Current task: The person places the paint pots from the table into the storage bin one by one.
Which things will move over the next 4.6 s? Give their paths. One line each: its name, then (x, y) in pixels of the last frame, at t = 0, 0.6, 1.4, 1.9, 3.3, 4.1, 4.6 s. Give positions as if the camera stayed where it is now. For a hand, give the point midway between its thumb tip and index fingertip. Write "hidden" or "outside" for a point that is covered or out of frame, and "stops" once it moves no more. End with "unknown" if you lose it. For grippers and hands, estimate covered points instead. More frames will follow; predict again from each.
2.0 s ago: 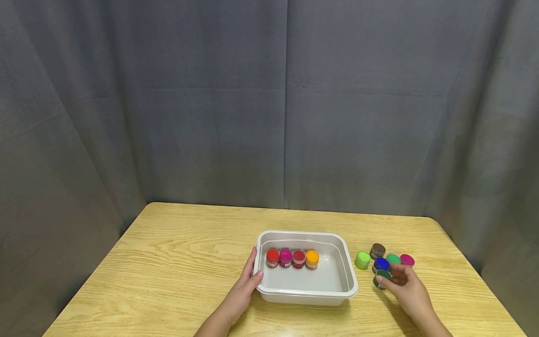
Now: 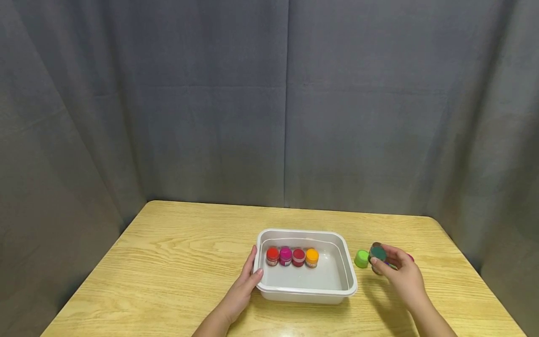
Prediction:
dark green paint pot: (378, 255) (347, 242) (301, 247) (283, 254) (272, 268) stops
right hand: (371, 247) (341, 235) (296, 240) (279, 248) (270, 263) (279, 252) (302, 241)

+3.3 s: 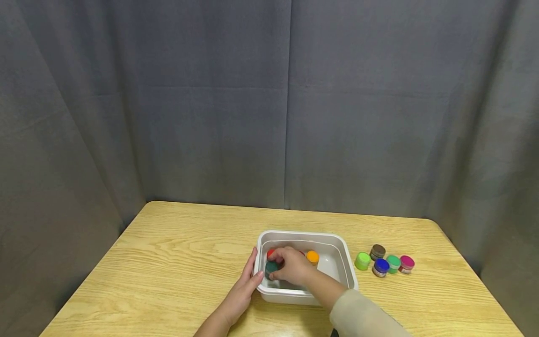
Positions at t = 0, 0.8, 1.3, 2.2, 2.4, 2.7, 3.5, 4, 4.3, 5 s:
right hand: (270, 264) (280, 254) (303, 243) (361, 235) (369, 235) (386, 237) (402, 248) (398, 253) (399, 253) (405, 245)

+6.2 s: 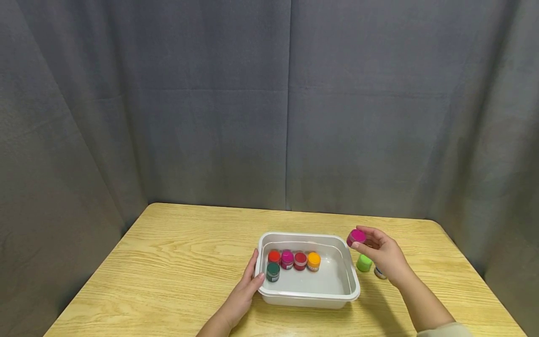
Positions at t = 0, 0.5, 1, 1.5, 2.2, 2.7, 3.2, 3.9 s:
magenta paint pot: (356, 238) (326, 244) (302, 254) (291, 263) (288, 270) stops
right hand: (350, 231) (321, 236) (298, 248) (286, 259) (285, 266) (285, 267) (290, 256) (323, 234)

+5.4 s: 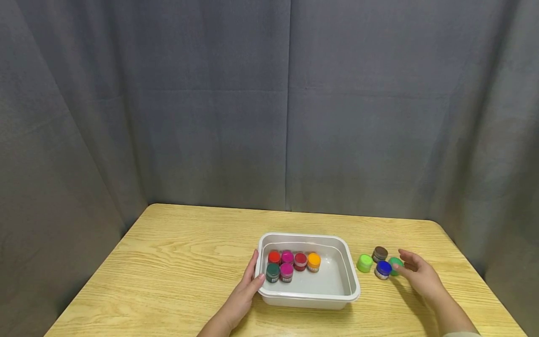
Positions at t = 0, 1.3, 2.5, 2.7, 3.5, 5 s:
mint green paint pot: (395, 266) (403, 259) (359, 242) (346, 243) (309, 259) (301, 273)
right hand: (389, 251) (396, 249) (351, 232) (338, 235) (303, 252) (296, 267)

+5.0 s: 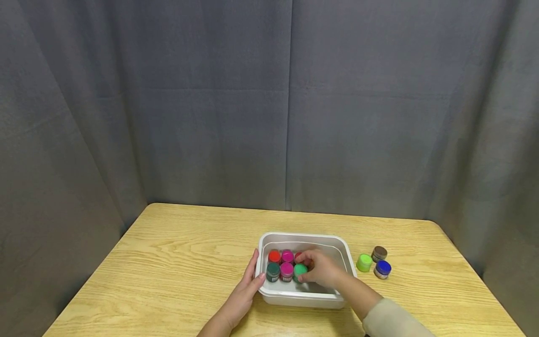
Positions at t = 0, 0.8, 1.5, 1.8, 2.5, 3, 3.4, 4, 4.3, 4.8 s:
blue paint pot: (382, 270) (382, 270) (382, 270) (382, 270) (382, 270) (383, 269) (384, 269) (384, 258) (375, 251) (346, 248)
right hand: (297, 267) (313, 246) (347, 238) (360, 239) (377, 251) (374, 257) (375, 257) (373, 248) (365, 242) (339, 240)

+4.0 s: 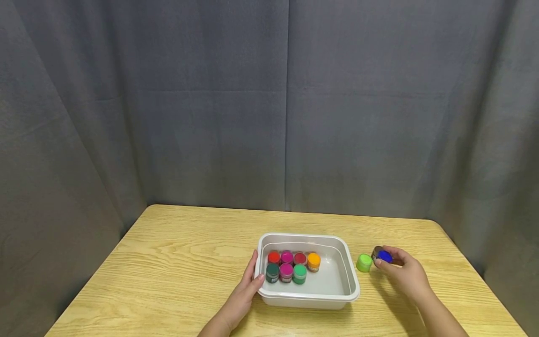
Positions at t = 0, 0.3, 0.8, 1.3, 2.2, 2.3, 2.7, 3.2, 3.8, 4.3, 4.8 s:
blue paint pot: (383, 258) (374, 252) (345, 248) (322, 254) (315, 266) (315, 266) (314, 268) (313, 272) stops
right hand: (373, 248) (365, 243) (338, 240) (315, 246) (308, 261) (308, 261) (306, 264) (308, 265) (310, 256) (327, 242) (350, 236)

